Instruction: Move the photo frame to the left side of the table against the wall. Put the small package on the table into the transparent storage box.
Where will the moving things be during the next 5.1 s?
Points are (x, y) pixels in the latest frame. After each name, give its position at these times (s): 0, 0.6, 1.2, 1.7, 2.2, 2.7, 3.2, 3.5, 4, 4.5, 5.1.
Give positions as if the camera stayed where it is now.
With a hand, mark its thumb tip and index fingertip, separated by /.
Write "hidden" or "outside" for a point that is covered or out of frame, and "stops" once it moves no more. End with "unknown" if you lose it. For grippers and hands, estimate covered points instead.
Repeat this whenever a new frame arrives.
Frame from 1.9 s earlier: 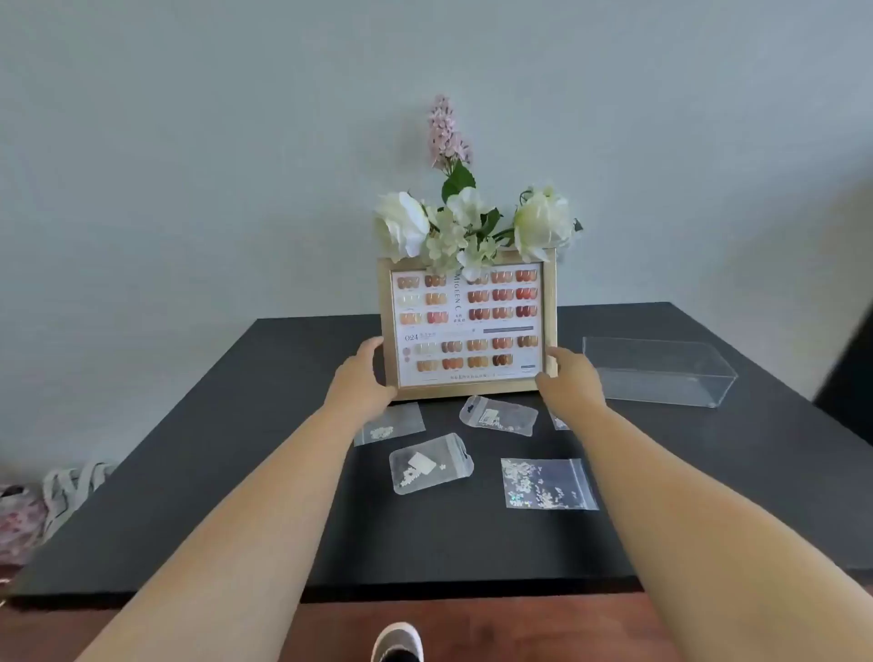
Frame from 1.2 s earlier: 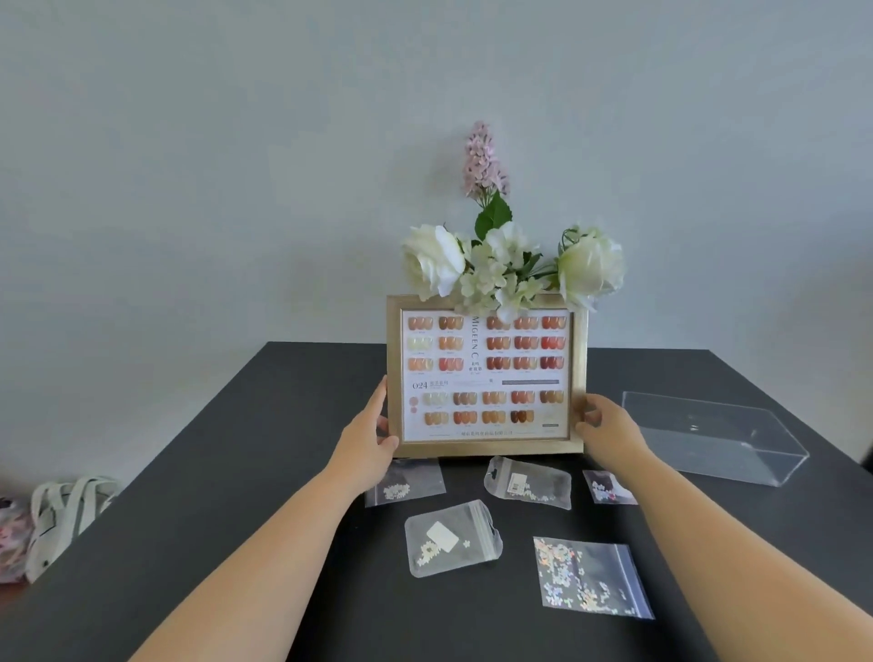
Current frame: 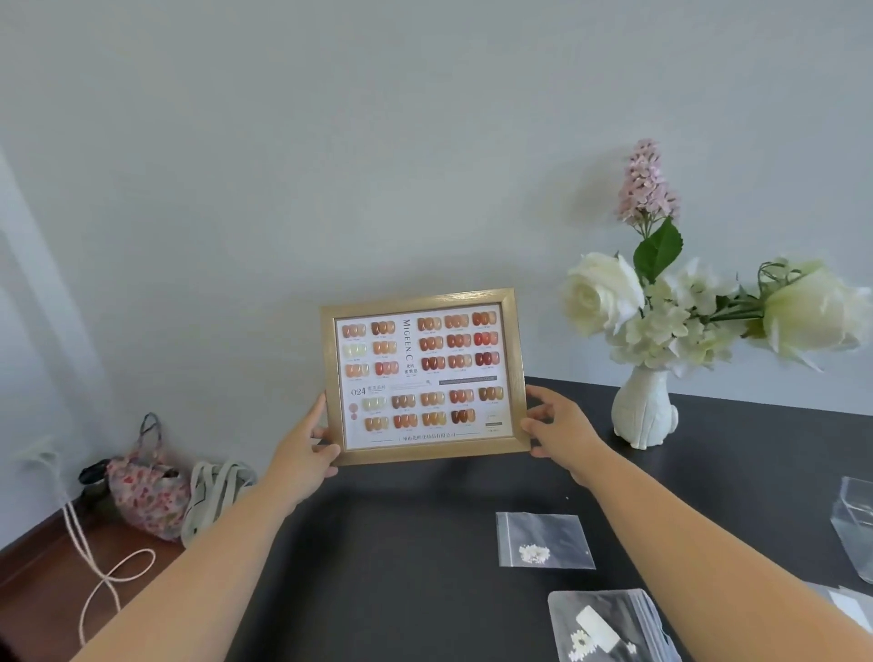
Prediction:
gold photo frame with nail color chart: (424, 377) (474, 330) (474, 340) (479, 349) stops
small zip bag of white decorations: (544, 541) (544, 541) (544, 541) (544, 541) (544, 541) (544, 541) (544, 541) (547, 542) (555, 521) (672, 523) outside
narrow clear pouch with label and charms: (706, 582) (706, 582) (706, 582) (706, 582) (706, 582) (706, 582) (706, 582) (706, 582) (712, 582) (821, 542) outside
left hand: (340, 447)/(324, 390) (399, 371)/(393, 322) (398, 379)/(393, 340) (401, 389)/(395, 347) (396, 402)/(396, 360) (414, 435)/(408, 396) (530, 505)/(531, 491) (565, 557)/(556, 506) (571, 539)/(549, 471) (653, 521)/(678, 490) outside
right hand: (522, 420)/(523, 388) (539, 383)/(546, 362) (541, 389)/(545, 366) (550, 403)/(558, 375) (550, 411)/(555, 387) (558, 423)/(570, 395) (598, 476)/(586, 460) (633, 496)/(622, 479) (708, 602)/(703, 548) (854, 537)/(832, 529) outside

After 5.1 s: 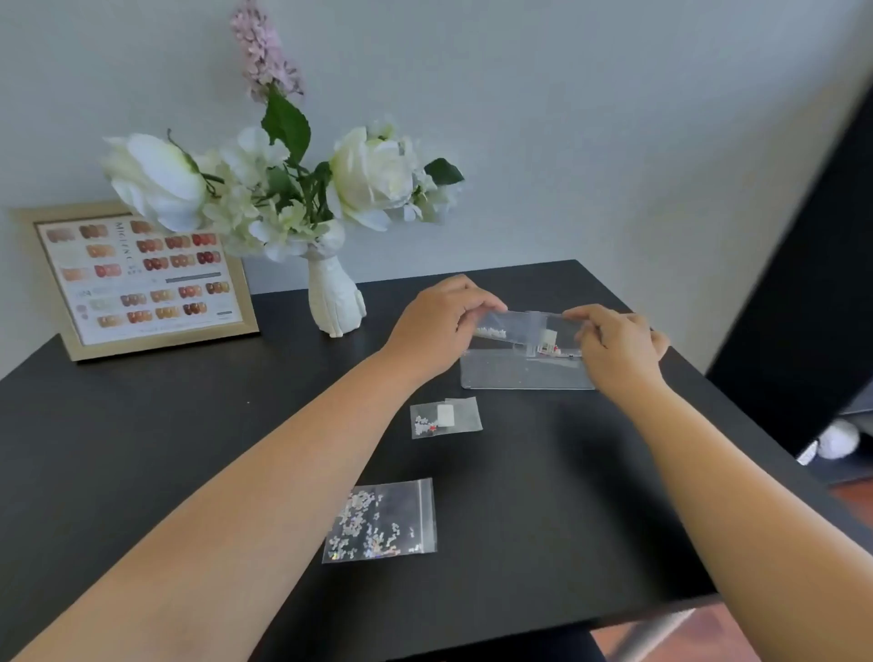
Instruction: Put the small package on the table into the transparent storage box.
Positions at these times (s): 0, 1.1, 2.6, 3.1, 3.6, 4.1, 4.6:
small zip bag of white decorations: (505, 329) (509, 366) (509, 366) (509, 366) hidden hidden hidden
narrow clear pouch with label and charms: (559, 338) (557, 362) (557, 362) (557, 362) hidden hidden hidden
rounded clear pouch with white label and flower charms: (237, 508) (237, 508) (234, 508) (332, 453) (485, 343) (519, 319) (506, 362)
tiny labeled bag of colored gems: (446, 416) (446, 416) (445, 421) (515, 303) (552, 364) stops
left hand: (480, 306)/(503, 309) (497, 343)/(486, 317) (264, 516)/(257, 458) (326, 441)/(337, 420) (464, 338)/(476, 313) (500, 310)/(515, 299) (492, 329)/(505, 328)
right hand: (596, 324)/(563, 316) (609, 335)/(586, 307) (445, 437)/(444, 385) (534, 313)/(515, 299) (579, 337)/(555, 321) (581, 341)/(577, 313) (583, 342)/(581, 312)

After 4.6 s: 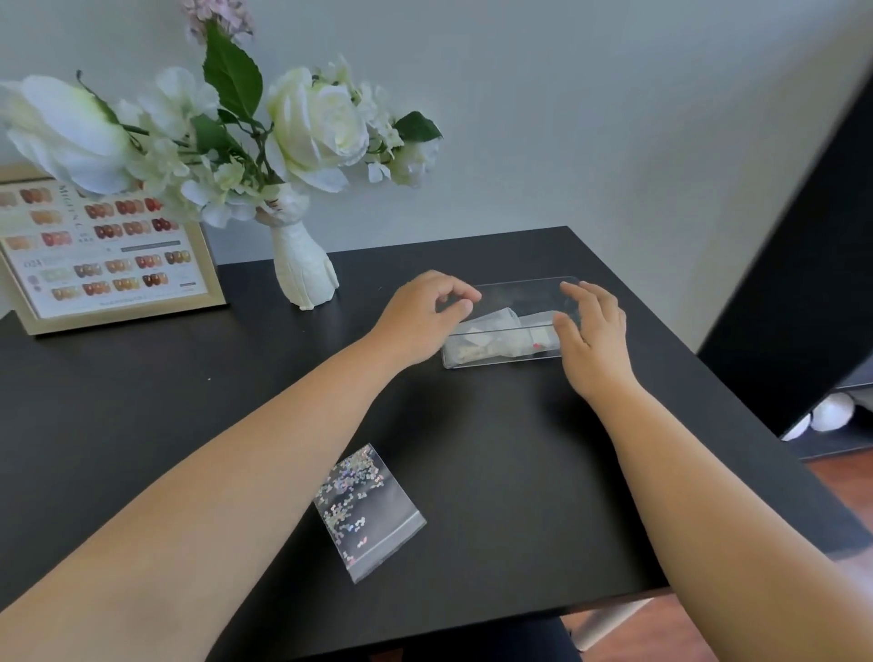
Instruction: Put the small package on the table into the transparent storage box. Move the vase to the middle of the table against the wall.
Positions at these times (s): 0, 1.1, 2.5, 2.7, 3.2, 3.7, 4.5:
zip bag of iridescent sequins: (368, 512) (381, 461) (515, 302) (513, 332) stops
left hand: (466, 302)/(480, 300) (396, 460)/(404, 433) (527, 288)/(534, 279) (527, 296)/(541, 273) (465, 318)/(450, 280) (451, 309)/(437, 277) (256, 329)/(272, 321)
right hand: (564, 315)/(564, 283) (585, 315)/(588, 287) (587, 314)/(588, 287) (587, 312)/(589, 286) (587, 313)/(588, 286) (597, 309)/(596, 279) (351, 339)/(333, 329)

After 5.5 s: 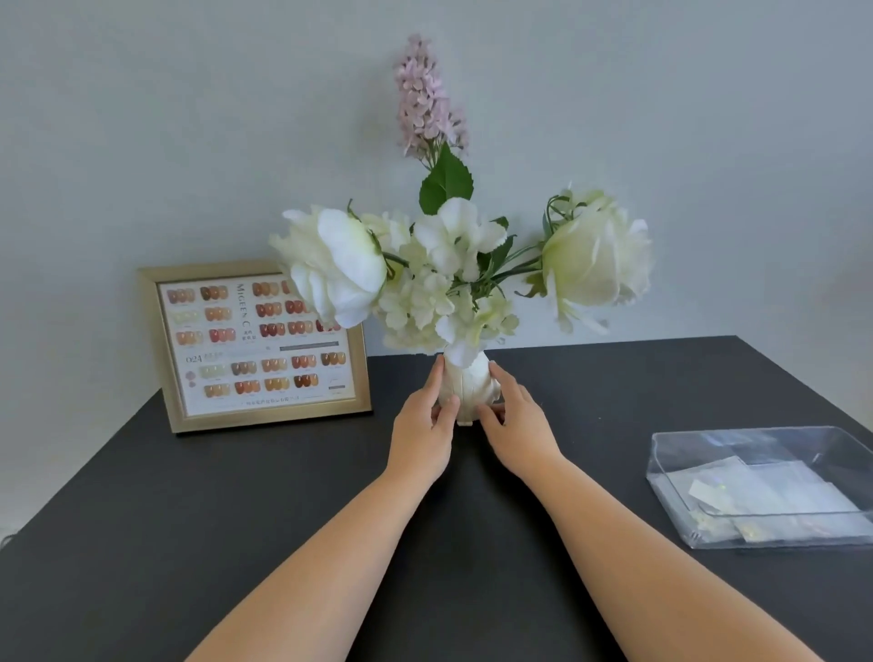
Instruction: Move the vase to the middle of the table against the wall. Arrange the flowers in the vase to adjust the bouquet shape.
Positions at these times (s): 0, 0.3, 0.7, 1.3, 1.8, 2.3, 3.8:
white ceramic vase with flowers: (468, 384) (467, 372) (465, 359) (464, 356) stops
white rose: (331, 265) (335, 256) (354, 250) (354, 248) (338, 242) (378, 164) (439, 203)
greenish cream rose: (596, 259) (584, 257) (583, 242) (576, 246) (557, 247) (516, 198) (485, 208)
pink lilac sprig: (428, 100) (428, 102) (420, 93) (419, 95) (423, 71) stops
left hand: (454, 395)/(440, 353) (452, 376)/(437, 343) (450, 365)/(435, 335) (446, 365)/(436, 336) (390, 302)/(350, 273) (374, 174)/(348, 138) (433, 187)/(443, 180)
right hand: (481, 406)/(490, 362) (479, 392)/(490, 352) (476, 380)/(487, 342) (485, 393)/(490, 342) (520, 321)/(589, 280) (508, 233)/(520, 183) (580, 296)/(561, 306)

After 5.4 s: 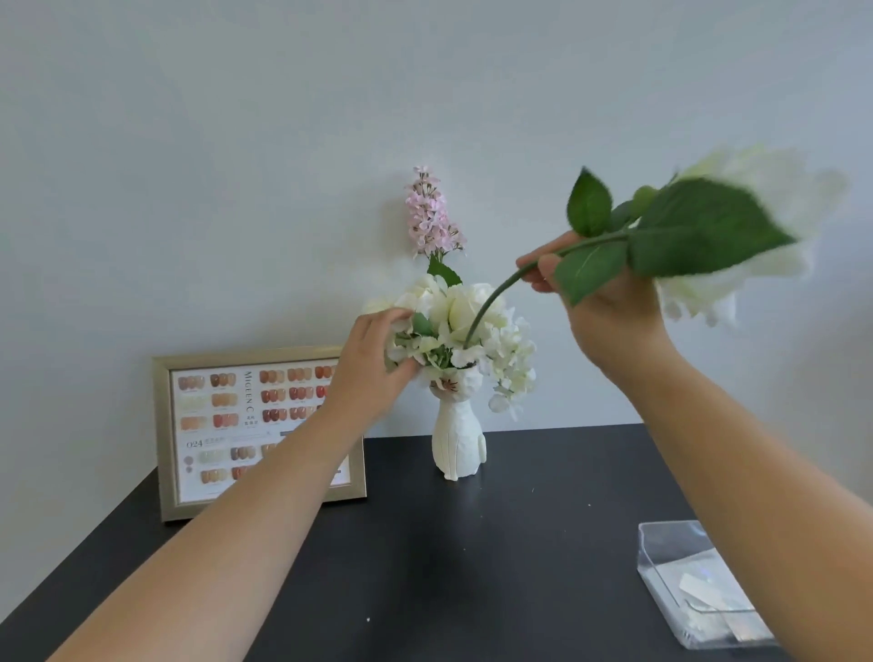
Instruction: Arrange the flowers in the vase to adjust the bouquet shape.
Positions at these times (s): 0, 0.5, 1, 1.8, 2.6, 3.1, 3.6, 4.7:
white rose with green leaves: (743, 232) (577, 256) (470, 271) (533, 230) (499, 286) (478, 321) (466, 321) (486, 331)
left hand: (422, 358)/(412, 311) (415, 349)/(417, 311) (403, 346)/(405, 315) (405, 345)/(407, 312) (415, 348)/(411, 311) (473, 365)/(455, 289) (467, 347)/(434, 287) (455, 370)/(411, 305)

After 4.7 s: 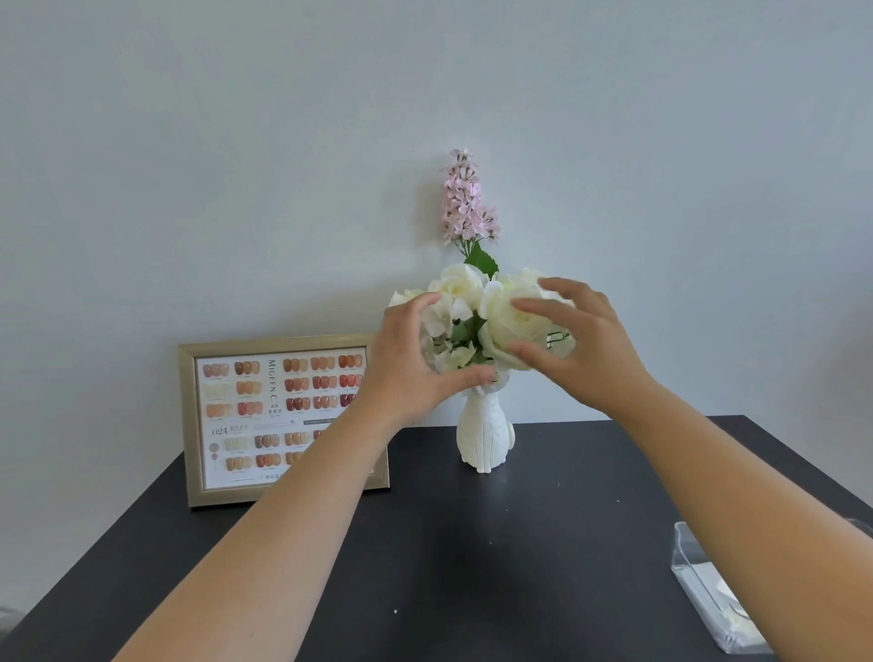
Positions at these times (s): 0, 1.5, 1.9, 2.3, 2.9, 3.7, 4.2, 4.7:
pink lilac sprig: (468, 201) (468, 201) (468, 201) (458, 195) (457, 202) (472, 220) stops
left hand: (487, 361)/(440, 294) (419, 294)/(404, 279) (416, 293)/(405, 276) (427, 295)/(413, 272) (434, 302)/(426, 283) (446, 308)/(436, 284) (452, 310)/(448, 299) (442, 304)/(411, 266)
right hand: (517, 341)/(514, 305) (550, 261)/(538, 255) (533, 245)/(526, 244) (454, 215)/(479, 197) (481, 235)/(488, 231) (497, 252)/(498, 263) (483, 273)/(487, 271) (461, 254)/(493, 257)

